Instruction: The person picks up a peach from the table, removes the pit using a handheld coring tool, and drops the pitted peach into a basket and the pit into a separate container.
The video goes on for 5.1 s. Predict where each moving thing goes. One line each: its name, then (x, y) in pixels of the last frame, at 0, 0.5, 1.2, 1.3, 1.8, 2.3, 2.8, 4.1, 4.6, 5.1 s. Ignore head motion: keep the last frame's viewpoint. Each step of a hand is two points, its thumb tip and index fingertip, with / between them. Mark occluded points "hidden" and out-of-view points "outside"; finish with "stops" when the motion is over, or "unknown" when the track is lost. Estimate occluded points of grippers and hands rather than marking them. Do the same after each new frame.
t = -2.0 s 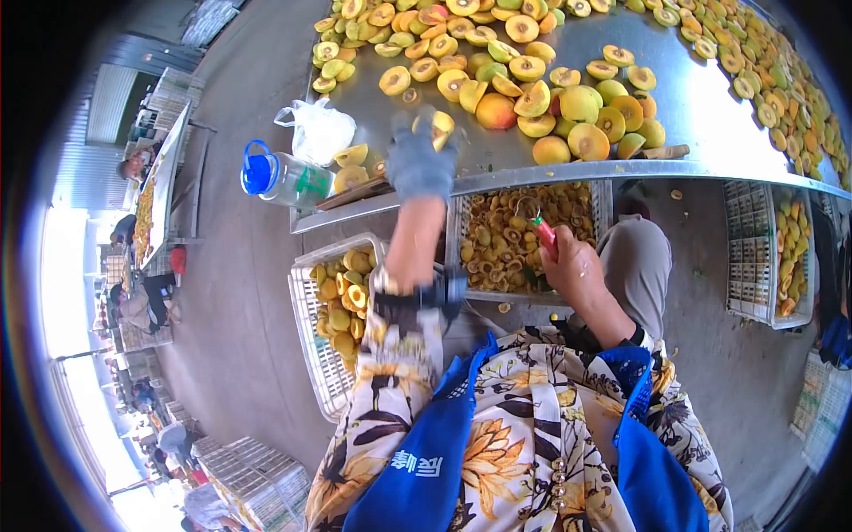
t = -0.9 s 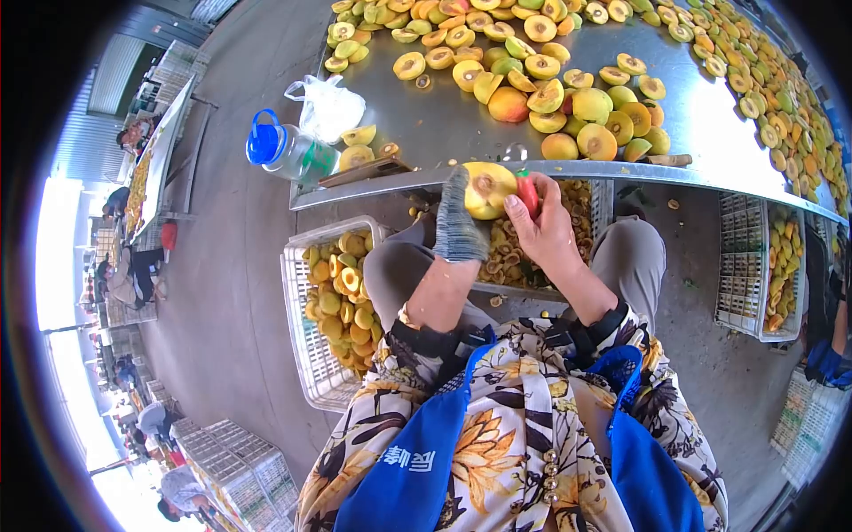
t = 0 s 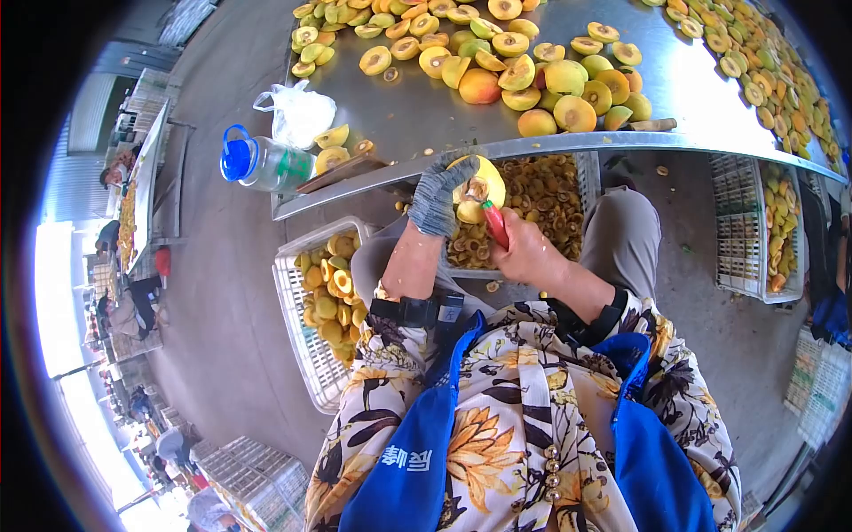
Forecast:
red-handled coring tool: (494, 221) (487, 221) (472, 226) (473, 227) (474, 232) (468, 244) (469, 242) (460, 251) (509, 227) (520, 215)
yellow peach half: (477, 188) (469, 187) (453, 196) (449, 194) (451, 201) (461, 212) (456, 211) (471, 211) (332, 273) hidden
left hand: (471, 160)/(475, 154) (466, 166)/(464, 158) (447, 169)/(443, 159) (451, 174)/(446, 163) (448, 180)/(445, 168) (451, 188)/(455, 182) (449, 189)/(448, 179) (450, 186)/(456, 180) (315, 256)/(314, 250) (518, 196)/(510, 173)
right hand: (494, 241)/(497, 220) (484, 249)/(483, 244) (475, 259)/(469, 249) (473, 264)/(464, 255) (477, 270)/(463, 261) (465, 282)/(456, 272) (463, 273)/(453, 270) (455, 282)/(446, 276) (503, 240)/(503, 235) (516, 233)/(528, 221)

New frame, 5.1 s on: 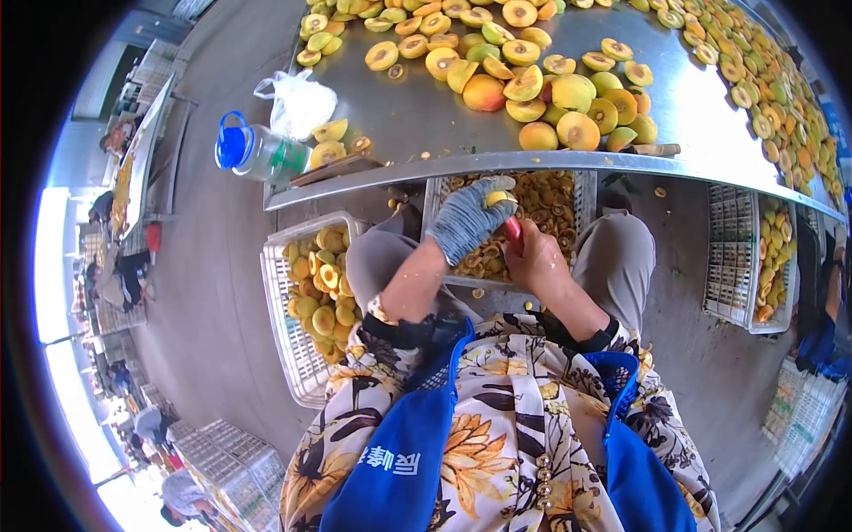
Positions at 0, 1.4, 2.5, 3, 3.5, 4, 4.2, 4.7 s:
red-handled coring tool: (513, 230) (524, 176) (491, 237) (481, 255) (478, 248) (470, 255) (461, 259) (457, 260)
yellow-green peach half: (461, 74) (481, 180) (467, 204) (468, 222) (465, 214) (461, 218) (451, 227) (450, 225)
left hand: (512, 212)/(506, 187) (453, 173)/(462, 169) (442, 188)/(452, 172) (460, 189)/(469, 187) (454, 188)/(458, 181) (457, 206)/(467, 192) (446, 197)/(463, 199) (435, 193)/(453, 196)
right hand: (507, 248)/(519, 237) (488, 192)/(496, 181) (487, 255)/(497, 235) (486, 272)/(490, 256) (476, 272)/(475, 257) (468, 279)/(462, 265) (461, 290)/(452, 277) (453, 294)/(444, 282)

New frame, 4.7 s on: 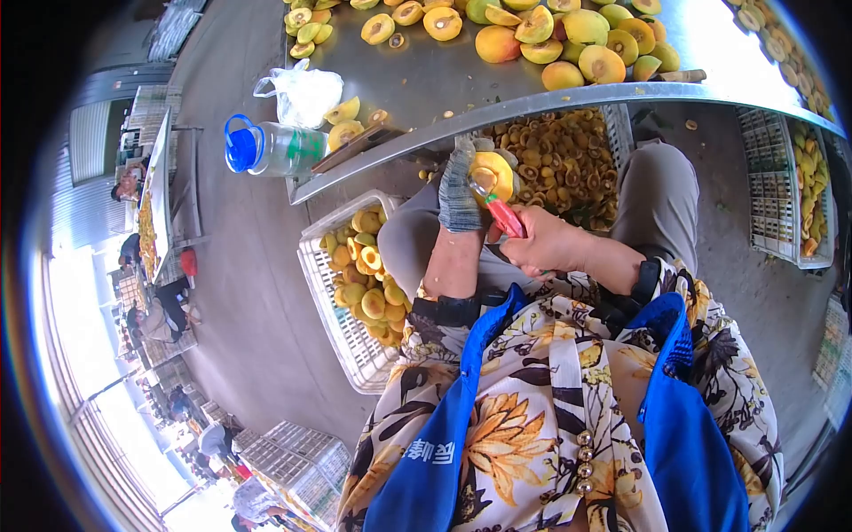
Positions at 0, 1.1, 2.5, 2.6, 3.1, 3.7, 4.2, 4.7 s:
red-handled coring tool: (503, 214) (531, 171) (550, 149) (545, 145) (553, 166) (532, 187) (518, 180) (514, 188)
red-blushed peach half: (498, 44) (498, 44) (485, 94) (490, 113) (523, 129) (504, 154) (491, 146) (495, 147)
left hand: (467, 146)/(487, 147) (468, 151)/(469, 148) (448, 75)/(490, 74) (442, 95)/(495, 95) (518, 128)/(509, 104) (499, 132)/(502, 125) (482, 125)/(482, 118) (472, 119)/(478, 117)
right hand: (506, 251)/(493, 240) (529, 217)/(509, 210) (547, 169)/(551, 132) (539, 167)/(546, 137) (543, 189)/(555, 175) (540, 210)/(536, 190) (514, 221)/(507, 210) (512, 222)/(509, 208)

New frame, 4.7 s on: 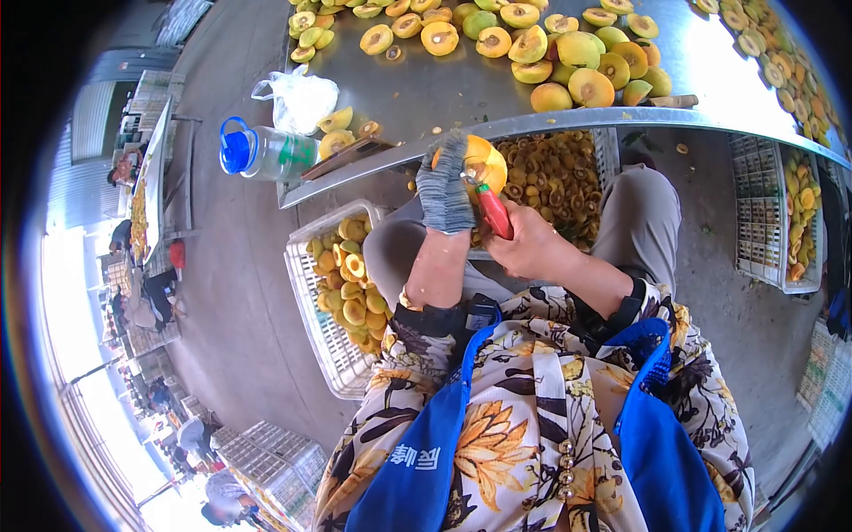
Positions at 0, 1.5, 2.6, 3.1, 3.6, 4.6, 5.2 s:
red-handled coring tool: (493, 209) (532, 195) (611, 153) (597, 107) (536, 139) (515, 204) (497, 206)
red-blushed peach half: (477, 168) (343, 254) hidden hidden hidden hidden hidden
large yellow peach half: (528, 45) (528, 45) (533, 41) (544, 95) (489, 143) (493, 165) (484, 166)
left hand: (456, 140)/(462, 137) (329, 234)/(322, 224) (562, 52)/(522, 36) (553, 122)/(520, 47) (448, 124)/(483, 116) (490, 139)/(491, 131) (470, 148)/(473, 139)
right hand: (488, 242)/(486, 228) (518, 218)/(517, 218) (590, 168)/(595, 155) (578, 116)/(582, 107) (511, 154)/(538, 129) (517, 225)/(519, 204) (492, 246)/(485, 236)

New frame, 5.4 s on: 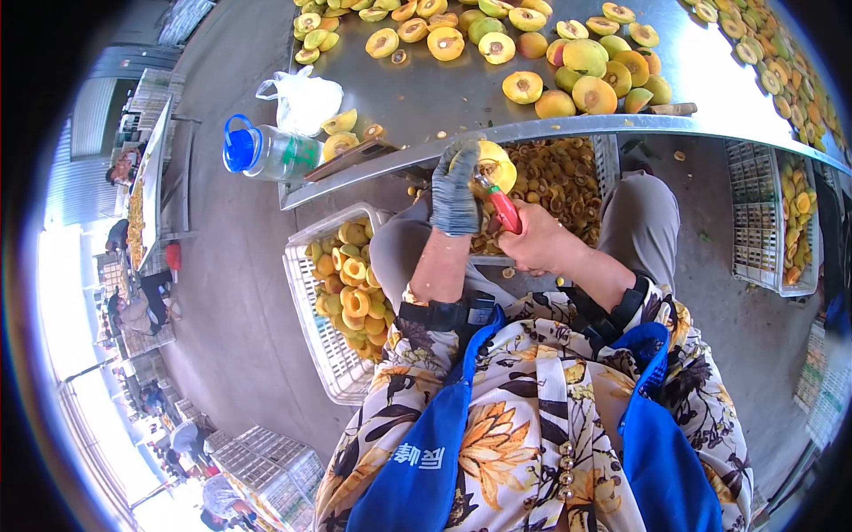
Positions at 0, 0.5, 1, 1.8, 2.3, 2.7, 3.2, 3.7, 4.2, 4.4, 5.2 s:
red-handled coring tool: (505, 209) (496, 210) (483, 218) (539, 198) (578, 188) (591, 137) (531, 178) (522, 213) (516, 222) (511, 209) (572, 197)
large yellow peach half: (489, 169) (483, 168) (475, 176) (364, 230) hidden hidden hidden hidden hidden hidden hidden
yellow-orange peach half: (522, 88) (522, 88) (522, 88) (522, 88) (540, 77) (566, 117) (497, 164) (517, 169) (509, 185) (502, 165) hidden
left hand: (465, 146)/(471, 139) (462, 141)/(464, 135) (460, 147)/(461, 142) (334, 211)/(339, 201) (546, 85)/(517, 62) (555, 149)/(547, 82) (460, 136)/(482, 134) (494, 143)/(505, 142) (492, 155)/(509, 157) (480, 138)/(497, 141) (503, 49)/(479, 32)
right hand: (499, 240)/(497, 230) (493, 227)/(498, 211) (481, 258)/(474, 252) (523, 221)/(527, 219) (557, 207)/(564, 200) (570, 146)/(571, 146) (517, 195)/(537, 174) (519, 236)/(525, 219) (518, 259)/(508, 250) (508, 251)/(491, 243) (557, 213)/(559, 196)

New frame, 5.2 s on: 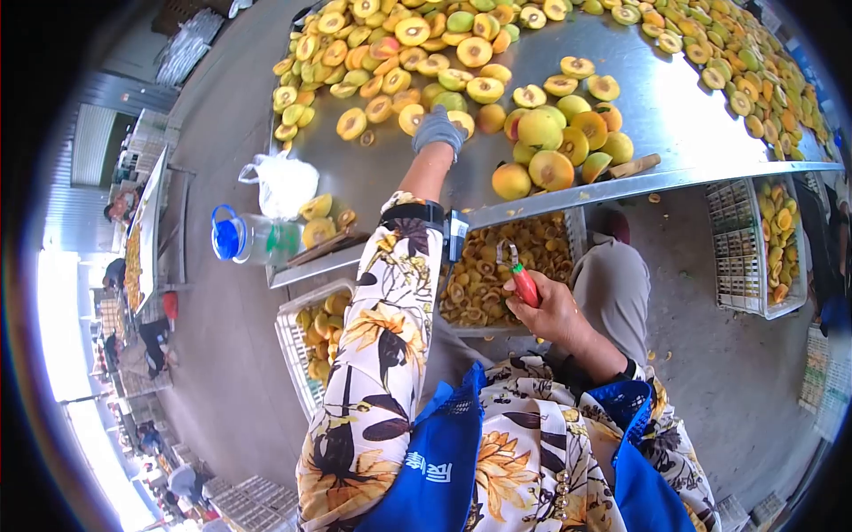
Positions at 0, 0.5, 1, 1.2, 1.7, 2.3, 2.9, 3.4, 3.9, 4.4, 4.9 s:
red-handled coring tool: (524, 283) (489, 266) (487, 303) (482, 312) (472, 322) (468, 323) (517, 278) (523, 233) (479, 286) (478, 301) (480, 286)
pale yellow peach half: (458, 125) (458, 242) (464, 276) (462, 283) (454, 297) (365, 305) hidden hidden hidden hidden hidden
round golden peach half: (411, 118) (411, 118) (411, 118) (411, 118) (411, 118) (411, 118) (413, 117) (496, 243) (445, 262) (460, 264) (451, 261)
left hand: (461, 128)/(439, 111) (444, 221)/(457, 214) (433, 257)/(446, 246) (439, 257)/(455, 253) (449, 264)/(456, 269) (337, 278)/(348, 272) (428, 125)/(402, 106) (491, 263)/(490, 203) (404, 251)/(429, 243) (434, 257)/(444, 253) (408, 241)/(440, 239)
right hand: (510, 300)/(513, 283) (477, 282)/(494, 259) (481, 321)/(493, 306) (480, 329)/(487, 313) (473, 350)/(470, 339) (470, 360)/(457, 352) (508, 289)/(517, 264) (492, 251)/(505, 231) (463, 303)/(484, 280) (477, 321)/(484, 304) (467, 302)/(480, 285)

